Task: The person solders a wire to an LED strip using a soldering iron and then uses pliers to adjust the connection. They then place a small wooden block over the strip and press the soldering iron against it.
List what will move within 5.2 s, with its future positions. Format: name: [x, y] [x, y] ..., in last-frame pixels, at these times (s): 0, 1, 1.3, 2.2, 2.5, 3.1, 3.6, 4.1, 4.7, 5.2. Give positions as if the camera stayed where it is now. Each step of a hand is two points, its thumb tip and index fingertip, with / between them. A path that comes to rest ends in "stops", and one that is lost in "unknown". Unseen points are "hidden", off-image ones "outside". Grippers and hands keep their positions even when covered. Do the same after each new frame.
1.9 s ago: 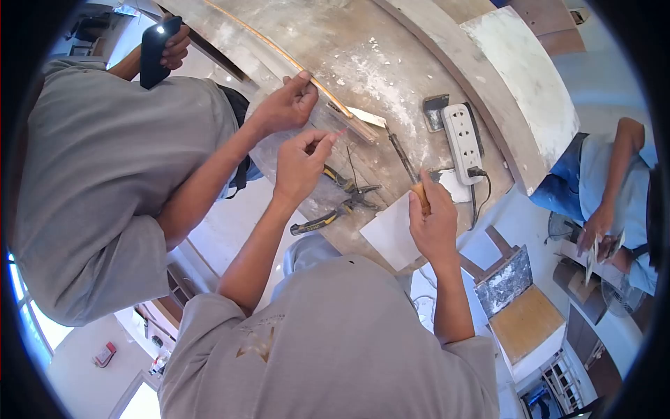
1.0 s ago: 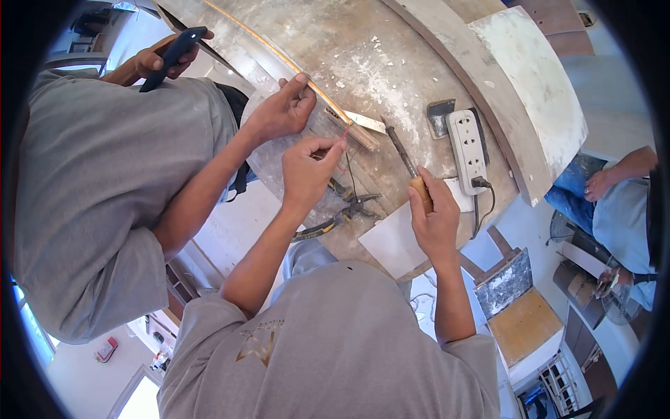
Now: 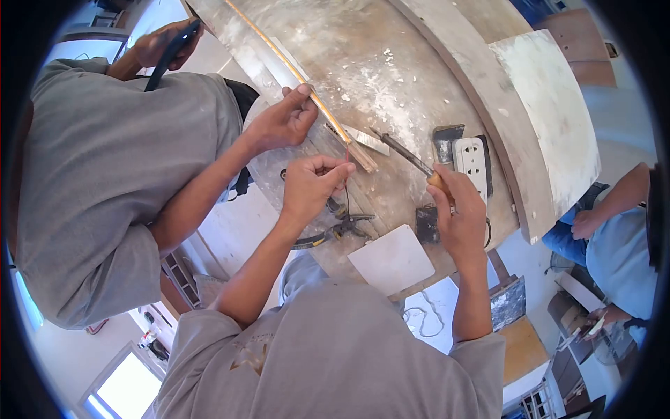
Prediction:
soldering iron with wooden handle: [430, 175] [412, 189] [417, 180] [398, 201] [387, 202] [383, 201] [369, 210] [380, 218] [366, 214] [328, 215]
short red wire: [348, 159] [348, 156] [348, 159] [348, 158] [347, 157] hidden hidden hidden [384, 225] [360, 156]
left hand: [352, 166]/[348, 172] [351, 166]/[348, 171] [352, 166]/[349, 173] [349, 166]/[347, 171] [349, 164]/[347, 170] [371, 210]/[371, 209] [372, 233]/[373, 229] [388, 242]/[389, 237] [370, 235]/[366, 236] [334, 235]/[329, 236]
right hand: [430, 190]/[436, 169] [415, 207]/[419, 184] [424, 198]/[423, 170] [400, 219]/[407, 197] [390, 221]/[398, 202] [379, 229]/[389, 207] [380, 240]/[392, 220] [395, 237]/[389, 224] [397, 215]/[393, 206] [364, 162]/[376, 156]

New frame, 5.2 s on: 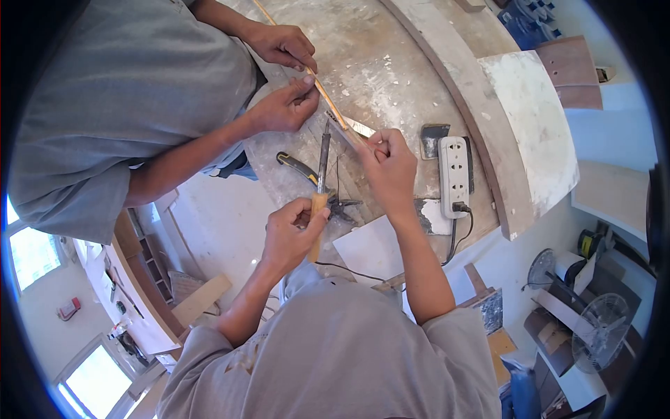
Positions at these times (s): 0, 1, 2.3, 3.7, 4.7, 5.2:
soldering iron with wooden handle: [320, 193] [318, 195] [320, 196] [408, 202] [420, 224] [387, 270]
short red wire: [356, 139] hidden hidden [364, 191] [363, 243] [343, 244]
left hand: [325, 212]/[319, 215] [322, 212]/[319, 213] [325, 214]/[316, 212] [368, 216]/[368, 205] [335, 257]/[336, 253] [320, 243]/[320, 237]
right hand: [359, 144]/[370, 141] [346, 136]/[351, 134] [381, 147]/[378, 135] [416, 194]/[404, 187] [386, 228]/[388, 229] [387, 285]/[395, 265]

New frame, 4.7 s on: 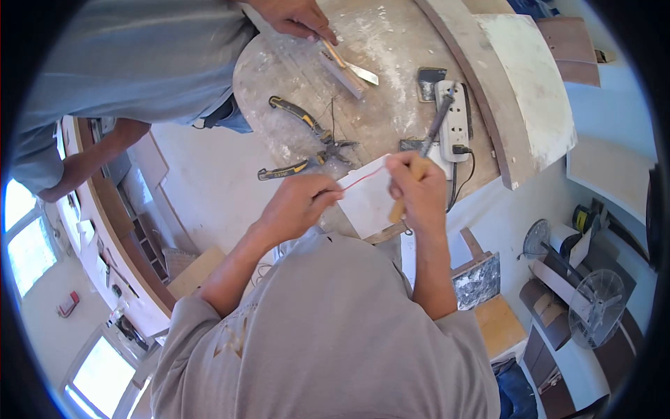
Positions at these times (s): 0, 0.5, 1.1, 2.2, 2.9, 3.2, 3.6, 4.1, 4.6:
soldering iron with wooden handle: [422, 157] [388, 212] [374, 198] [396, 164] [378, 178] [381, 176] [378, 174] stops
short red wire: [362, 179] [340, 187] stops
left hand: [333, 197]/[333, 192] [315, 188]/[315, 181] stops
right hand: [387, 161]/[389, 163] [389, 228]/[396, 207] [382, 202]/[367, 207] [387, 214]/[393, 189] [386, 196]/[389, 180] [389, 190]/[397, 178] [387, 195]/[391, 179] [388, 205]/[373, 182] [385, 199]/[385, 178]

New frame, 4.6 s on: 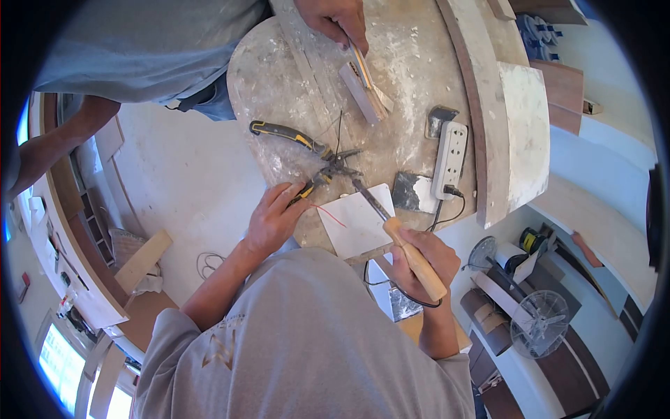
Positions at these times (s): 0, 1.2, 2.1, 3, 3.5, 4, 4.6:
soldering iron with wooden handle: [389, 221] [389, 216] [387, 220] [419, 217] [443, 129] [446, 127] [442, 136]
short red wire: [330, 214] [329, 214] [328, 213] [333, 216] [365, 143] [375, 142] [402, 159]
left hand: [300, 210]/[305, 200] [300, 210]/[305, 201] [302, 210]/[306, 201] [306, 208]/[307, 200] [367, 150]/[367, 156] [381, 165]/[381, 173] [401, 173]/[396, 176]
right hand: [394, 245]/[402, 229] [394, 240]/[402, 224] [393, 249]/[392, 234] [424, 236]/[434, 222] [464, 148]/[458, 134] [452, 159]/[448, 137] [409, 159]/[437, 157]

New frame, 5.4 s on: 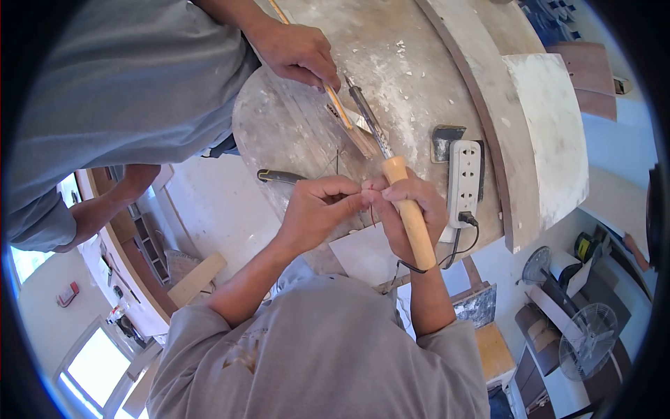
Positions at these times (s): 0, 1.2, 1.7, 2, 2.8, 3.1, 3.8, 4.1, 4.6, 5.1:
soldering iron with wooden handle: [390, 160] [396, 194] [396, 192] [398, 191] [395, 188] [395, 188] [401, 186] [396, 189] stops
short red wire: [371, 203] [348, 156] [348, 153] [347, 152] [348, 155] [349, 155] [357, 168] stops
left hand: [365, 201]/[365, 198] [349, 163]/[349, 170] [346, 161]/[348, 171] [346, 161]/[345, 170] [350, 163]/[345, 170] [351, 163]/[347, 169] [352, 151]/[359, 159] [352, 147]/[357, 160] [350, 144]/[349, 160] [350, 142]/[351, 159]
right hand: [368, 199]/[383, 188] [403, 220]/[409, 188] [403, 217]/[407, 184] [404, 217]/[407, 183] [403, 215]/[404, 180] [402, 217]/[404, 180] [408, 214]/[412, 180] [404, 216]/[407, 182] stops

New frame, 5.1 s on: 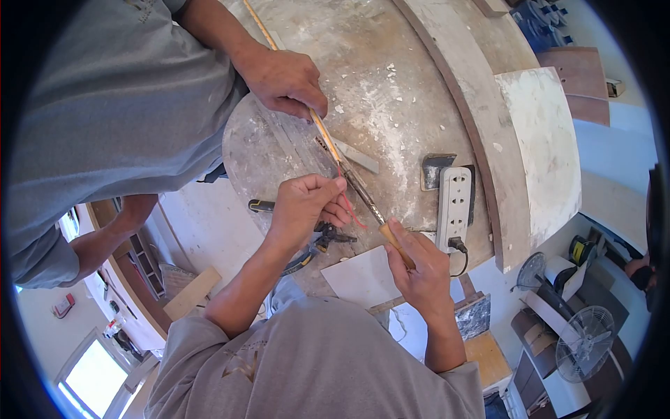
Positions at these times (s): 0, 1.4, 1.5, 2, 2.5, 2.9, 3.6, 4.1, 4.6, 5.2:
short red wire: [349, 205] [344, 204] [344, 202] [344, 202] [343, 199] [344, 198] [343, 180] stops

